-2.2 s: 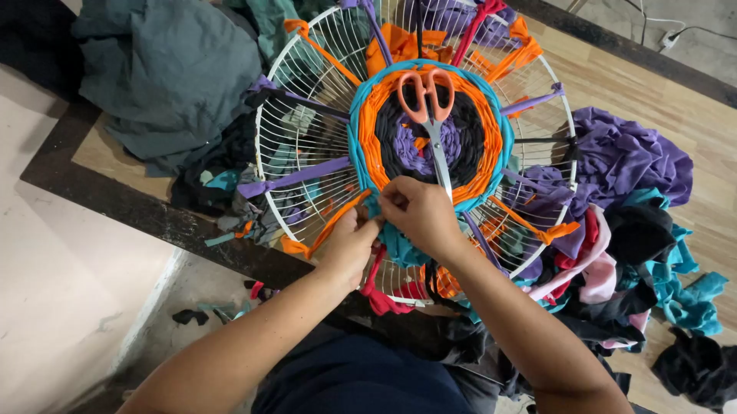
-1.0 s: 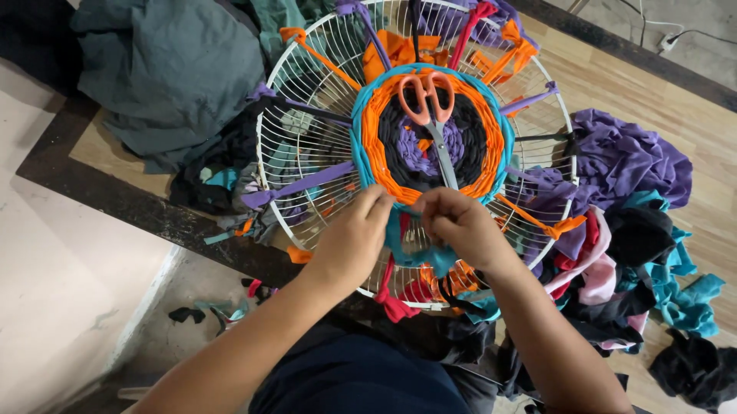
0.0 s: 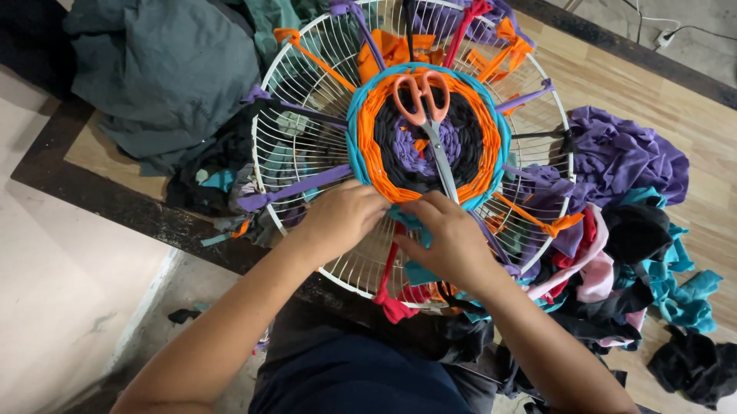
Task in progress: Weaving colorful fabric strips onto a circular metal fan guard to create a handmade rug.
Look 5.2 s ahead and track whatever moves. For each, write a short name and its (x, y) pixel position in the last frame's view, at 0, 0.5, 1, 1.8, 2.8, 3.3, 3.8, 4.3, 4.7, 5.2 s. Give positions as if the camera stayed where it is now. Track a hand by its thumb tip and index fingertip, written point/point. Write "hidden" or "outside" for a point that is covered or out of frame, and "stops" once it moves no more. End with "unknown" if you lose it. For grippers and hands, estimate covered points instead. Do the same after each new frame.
teal fabric strip: (412, 236) (416, 235) (429, 243) (400, 253) (406, 251) (395, 251) (404, 266) (396, 255) (404, 228) (467, 242)
left hand: (383, 216)/(388, 204) (393, 211)/(401, 202) (368, 236)/(373, 226) (368, 204)/(368, 194) (382, 253)/(381, 253) (372, 255)/(366, 258) (380, 285)/(383, 283) (372, 262)/(367, 254) (364, 208)/(363, 197) (424, 259)/(417, 204)
right hand: (402, 239)/(404, 210) (422, 228)/(407, 217) (432, 226)/(419, 211) (421, 253)/(403, 238) (432, 252)/(431, 240) (419, 255)/(405, 239) (424, 253)/(411, 240) (426, 256)/(418, 240) (470, 234)/(464, 216) (530, 200)/(506, 224)

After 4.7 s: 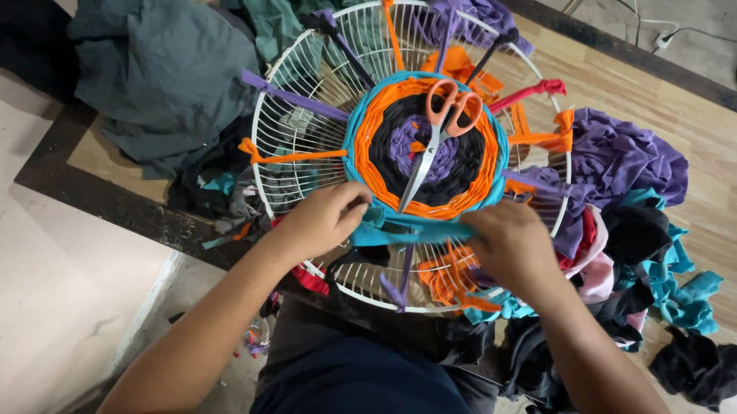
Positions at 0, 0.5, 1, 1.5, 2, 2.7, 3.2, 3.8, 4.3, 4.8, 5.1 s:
teal fabric strip: (405, 232) (468, 247) (455, 277) (430, 271) (444, 283) (436, 257) (478, 252) (468, 278) (430, 284) (423, 259) (444, 243)
left hand: (366, 212)/(365, 201) (425, 263)/(419, 208) (448, 274)/(448, 264) (424, 282)/(420, 275) (440, 310)/(437, 292) (406, 289)/(436, 270) (378, 268)/(376, 226) (461, 263)/(470, 249) (421, 274)/(428, 268) (402, 254)/(438, 236) (395, 250)/(424, 219)
right hand: (471, 238)/(465, 220) (530, 204)/(506, 228) (486, 271)/(486, 278) (447, 242)/(440, 232) (441, 252)/(436, 248) (455, 263)/(445, 248) (481, 228)/(471, 228) (468, 233)/(458, 231) (446, 241)/(435, 227) (464, 243)/(447, 231) (463, 238)/(465, 227)

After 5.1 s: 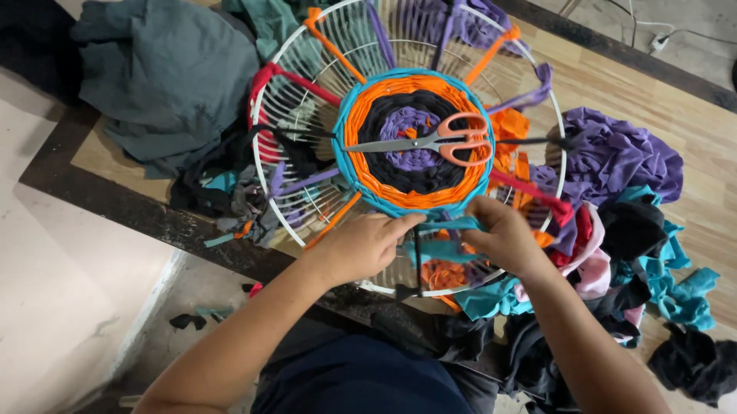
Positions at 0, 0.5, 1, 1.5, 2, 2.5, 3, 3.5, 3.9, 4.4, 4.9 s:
teal fabric strip: (443, 239) (486, 238) (450, 263) (454, 270) (445, 245) (446, 240) (488, 234) (472, 264) (460, 279) (453, 219) (483, 190)
left hand: (394, 245)/(423, 214) (418, 240)/(413, 204) (427, 263)/(427, 257) (427, 279)/(432, 281) (413, 265)/(420, 249) (375, 235)/(371, 231) (456, 240)/(450, 233) (444, 258)/(448, 240) (432, 245)/(427, 248) (421, 248)/(419, 230) (483, 213)/(482, 181)
right hand: (463, 235)/(465, 223) (486, 223)/(473, 220) (444, 241)/(444, 233) (444, 245)/(437, 236) (457, 220)/(461, 205) (458, 231)/(451, 219) (501, 225)/(489, 218) (466, 222)/(449, 217) (447, 253)/(432, 228) (473, 218)/(467, 209) (480, 197)/(478, 186)

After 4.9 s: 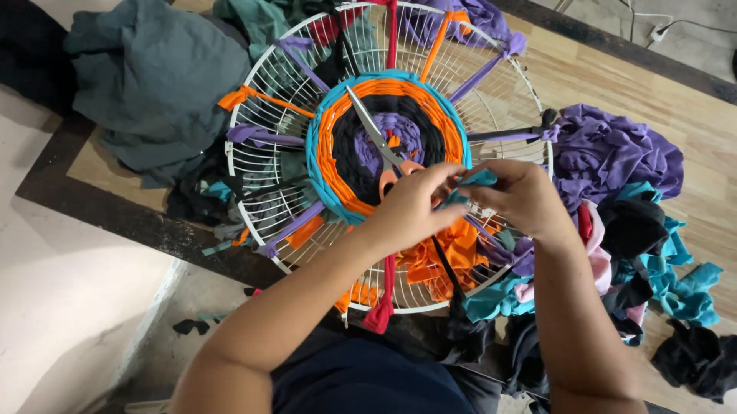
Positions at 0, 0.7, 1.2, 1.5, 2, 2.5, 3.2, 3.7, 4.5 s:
orange-handled scissors: (387, 155) (387, 155) (387, 155) (387, 155) (387, 155) (387, 155) (387, 155) (387, 155) (424, 143)
teal fabric strip: (469, 186) (463, 191) (473, 184) (481, 182) (480, 179) (480, 181) (463, 170) (417, 180) (441, 189)
left hand: (468, 209)/(467, 177) (468, 187)/(468, 182) (471, 179)/(466, 174) (480, 194)/(473, 182) (482, 186)/(475, 177) (478, 184)/(477, 178) (470, 186)/(464, 161) (416, 182)/(418, 177) (433, 190)/(441, 179)
right hand: (467, 193)/(465, 182) (479, 185)/(474, 175) (476, 188)/(474, 179) (477, 189)/(484, 185) (489, 175)/(482, 177) (491, 182)/(486, 167) (476, 186)/(466, 176) (432, 190)/(429, 172) (435, 173)/(426, 154)

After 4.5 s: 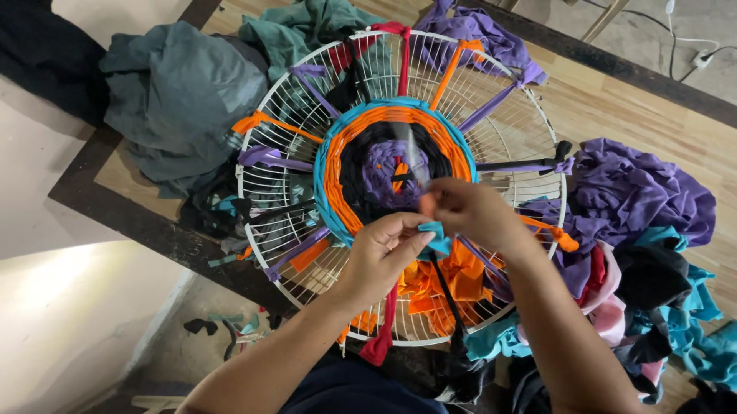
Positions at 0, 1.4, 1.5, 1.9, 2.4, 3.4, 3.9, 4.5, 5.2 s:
orange-handled scissors: (424, 184) (465, 234) (464, 233) (459, 233) (472, 216) (498, 215) (499, 226) (509, 220) (504, 214)
teal fabric strip: (434, 236) (427, 237) (427, 237) (425, 237) (433, 232) (456, 234) (459, 230) (462, 232) (460, 238)
left hand: (426, 237)/(436, 225) (418, 231)/(421, 221) (415, 229)/(419, 219) (417, 229)/(421, 221) (431, 231)/(432, 219) (449, 239)/(445, 228) (453, 237)/(450, 220) (451, 239)/(457, 226) (454, 245)/(454, 234)
right hand: (434, 214)/(427, 193) (473, 287)/(468, 224) (473, 285)/(469, 223) (472, 288)/(463, 230) (471, 240)/(473, 203) (461, 243)/(489, 207) (461, 237)/(497, 210) (467, 236)/(502, 207) (467, 244)/(494, 208)

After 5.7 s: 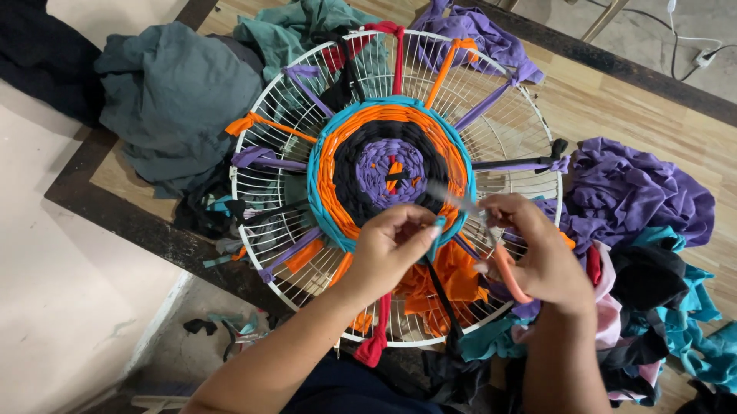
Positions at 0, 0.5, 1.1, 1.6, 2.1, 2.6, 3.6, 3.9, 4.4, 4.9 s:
orange-handled scissors: (488, 228) (459, 229) (455, 228) (454, 232) (454, 232) (457, 236) (463, 243) (463, 246) (466, 250) (470, 243)
teal fabric strip: (436, 231) (426, 226) (424, 228) (425, 232) (425, 232) (424, 232) (428, 241) (426, 246) (424, 252) (423, 244)
left hand: (436, 235)/(436, 230) (417, 224)/(422, 215) (416, 221)/(422, 220) (416, 223)/(425, 224) (415, 222)/(422, 223) (418, 223)/(427, 219) (420, 238)/(427, 238) (416, 243)/(425, 242) (418, 249)/(425, 249) (419, 238)/(425, 235)
right hand: (473, 266)/(487, 203) (465, 281)/(462, 220) (463, 274)/(460, 222) (463, 285)/(460, 229) (470, 274)/(462, 230) (471, 284)/(461, 233) (479, 294)/(469, 237) (477, 293)/(466, 233) (482, 292)/(473, 246) (480, 278)/(479, 244)

